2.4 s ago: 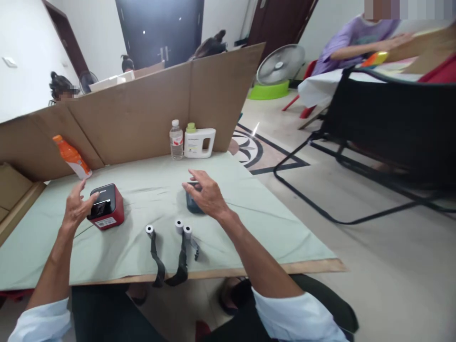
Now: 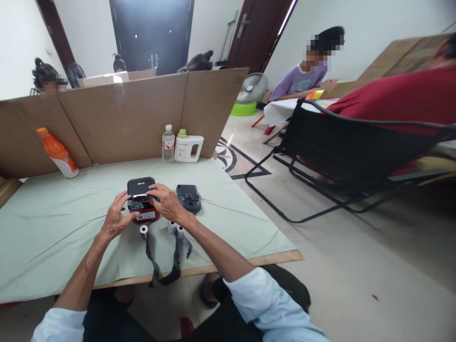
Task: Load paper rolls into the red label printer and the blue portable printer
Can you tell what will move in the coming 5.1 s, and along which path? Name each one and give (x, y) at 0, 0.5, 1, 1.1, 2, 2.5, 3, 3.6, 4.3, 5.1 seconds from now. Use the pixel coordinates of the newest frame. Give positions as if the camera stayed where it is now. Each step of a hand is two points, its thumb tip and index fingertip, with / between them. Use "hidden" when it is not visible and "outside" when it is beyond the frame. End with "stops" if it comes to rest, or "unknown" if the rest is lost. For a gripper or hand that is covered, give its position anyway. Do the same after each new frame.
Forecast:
white-rimmed roll with black strip: hidden hidden hidden hidden hidden hidden hidden hidden (139, 186) (194, 220)
left hand: (137, 212)/(133, 197) (133, 212)/(134, 205) (134, 212)/(135, 206) (134, 209)/(135, 200) (137, 202)/(140, 204) (134, 212)/(133, 204) (135, 212)/(134, 204) (129, 200)/(132, 193) (139, 196)/(141, 191) (187, 220)/(196, 222)
right hand: (149, 199)/(144, 196) (151, 201)/(145, 200) (150, 199)/(145, 201) (148, 203)/(144, 204) (152, 200)/(149, 204) (153, 203)/(147, 203) (152, 212)/(145, 208) (152, 214)/(145, 208) (140, 175)/(137, 179) (228, 235)/(228, 238)

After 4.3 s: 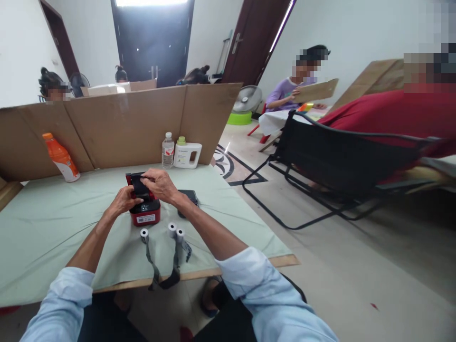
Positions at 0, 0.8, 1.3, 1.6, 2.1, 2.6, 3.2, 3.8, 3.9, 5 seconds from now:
white paper roll with long black tail: (145, 235) (145, 235) (145, 235) (145, 235) (145, 235) (145, 235) (134, 227) (143, 213) (142, 204) (143, 205)
white paper roll with long black tail: (172, 230) hidden hidden (173, 227) (158, 229) stops
white-rimmed roll with black strip: (141, 190) (194, 224) (193, 231) (189, 229) (172, 229) stops
left hand: (141, 200)/(142, 195) (187, 224)/(195, 226) (180, 227)/(189, 214) (169, 233)/(179, 224) (158, 233)/(165, 229) (140, 234)/(151, 223) (137, 231)/(145, 226) (138, 216)/(145, 210) (135, 205)/(141, 200) (136, 198)/(144, 200)
right hand: (143, 179)/(139, 183) (226, 239)/(227, 242) (197, 239)/(193, 220) (192, 235)/(188, 229) (174, 234)/(174, 233) (181, 245)/(177, 239) (166, 235)/(160, 223) (155, 225)/(145, 220) (155, 218)/(144, 214) (153, 205)/(146, 206)

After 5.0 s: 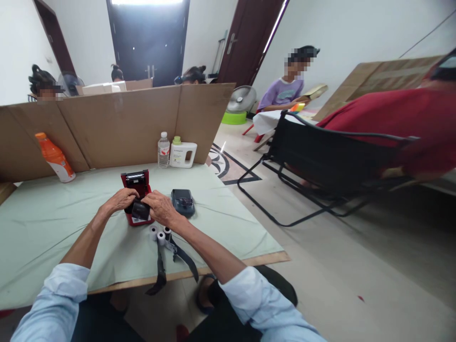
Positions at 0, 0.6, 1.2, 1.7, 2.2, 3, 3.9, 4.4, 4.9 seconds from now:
red and black label printer: (138, 200) (139, 200) (140, 203) (140, 202) (140, 202) (140, 202) (94, 209) stops
left hand: (132, 198)/(139, 200) (128, 193)/(128, 191) (127, 200)/(128, 189) (129, 215)/(129, 199) (130, 216)/(130, 199) (131, 217)/(129, 198) (90, 224)/(81, 203) (95, 225)/(81, 206) (88, 221)/(89, 199)
right hand: (148, 205)/(141, 206) (149, 215)/(138, 210) (147, 220)/(139, 214) (144, 225)/(140, 218) (149, 217)/(147, 195) (150, 219)/(149, 192) (105, 222)/(104, 202) unknown

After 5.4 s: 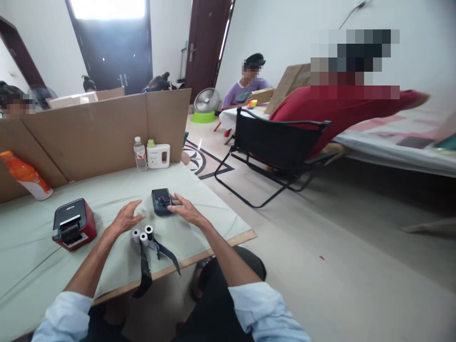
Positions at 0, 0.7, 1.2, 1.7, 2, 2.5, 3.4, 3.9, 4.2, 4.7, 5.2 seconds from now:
blue portable printer: (162, 201) (161, 201) (132, 206) (129, 211) stops
left hand: (142, 216)/(142, 201) (156, 213)/(158, 203) (128, 221)/(129, 207) (125, 224)/(122, 208) (124, 219)/(123, 207) (126, 207)/(129, 208) (126, 217)/(125, 212) (127, 222)/(126, 214) (127, 224)/(125, 213) (125, 220)/(123, 210) (119, 212)/(121, 212)
right hand: (167, 206)/(170, 193) (164, 214)/(166, 196) (139, 219)/(136, 209) (137, 223)/(134, 206) (136, 222)/(133, 204) (135, 215)/(131, 203) (136, 215)/(131, 208) (136, 215)/(131, 208) (135, 213)/(130, 211) (136, 215)/(133, 204) (134, 221)/(134, 205)

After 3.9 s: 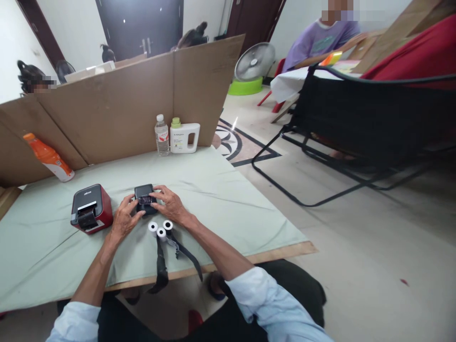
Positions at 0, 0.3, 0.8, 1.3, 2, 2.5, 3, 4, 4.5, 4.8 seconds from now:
left hand: (142, 211)/(141, 202) (142, 213)/(140, 201) (140, 208)/(138, 198) (134, 199)/(137, 199) (137, 198)/(134, 198) (136, 199)/(134, 198) (135, 198)/(134, 194) (135, 180)/(133, 183) (138, 199)/(144, 192) (138, 195)/(145, 193)

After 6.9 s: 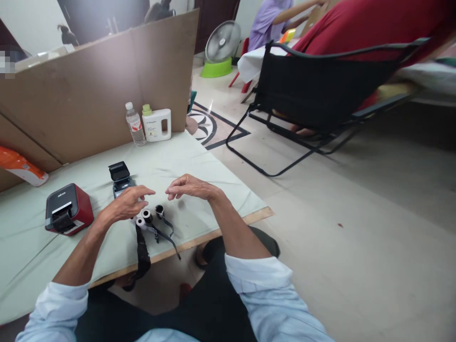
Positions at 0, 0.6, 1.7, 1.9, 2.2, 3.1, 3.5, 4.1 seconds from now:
white paper roll with short dark tail: (141, 223) (141, 223) (129, 213) (125, 200) (121, 183) (121, 187) stops
left hand: (145, 203)/(156, 198) (125, 225)/(133, 220) (124, 218)/(130, 212) (122, 203)/(123, 198) (124, 186)/(123, 182) (117, 191)/(121, 185) stops
right hand: (166, 193)/(167, 197) (161, 197)/(162, 199) (157, 195)/(156, 194) (143, 207)/(136, 191) (129, 187)/(126, 187) (126, 191)/(121, 193) stops

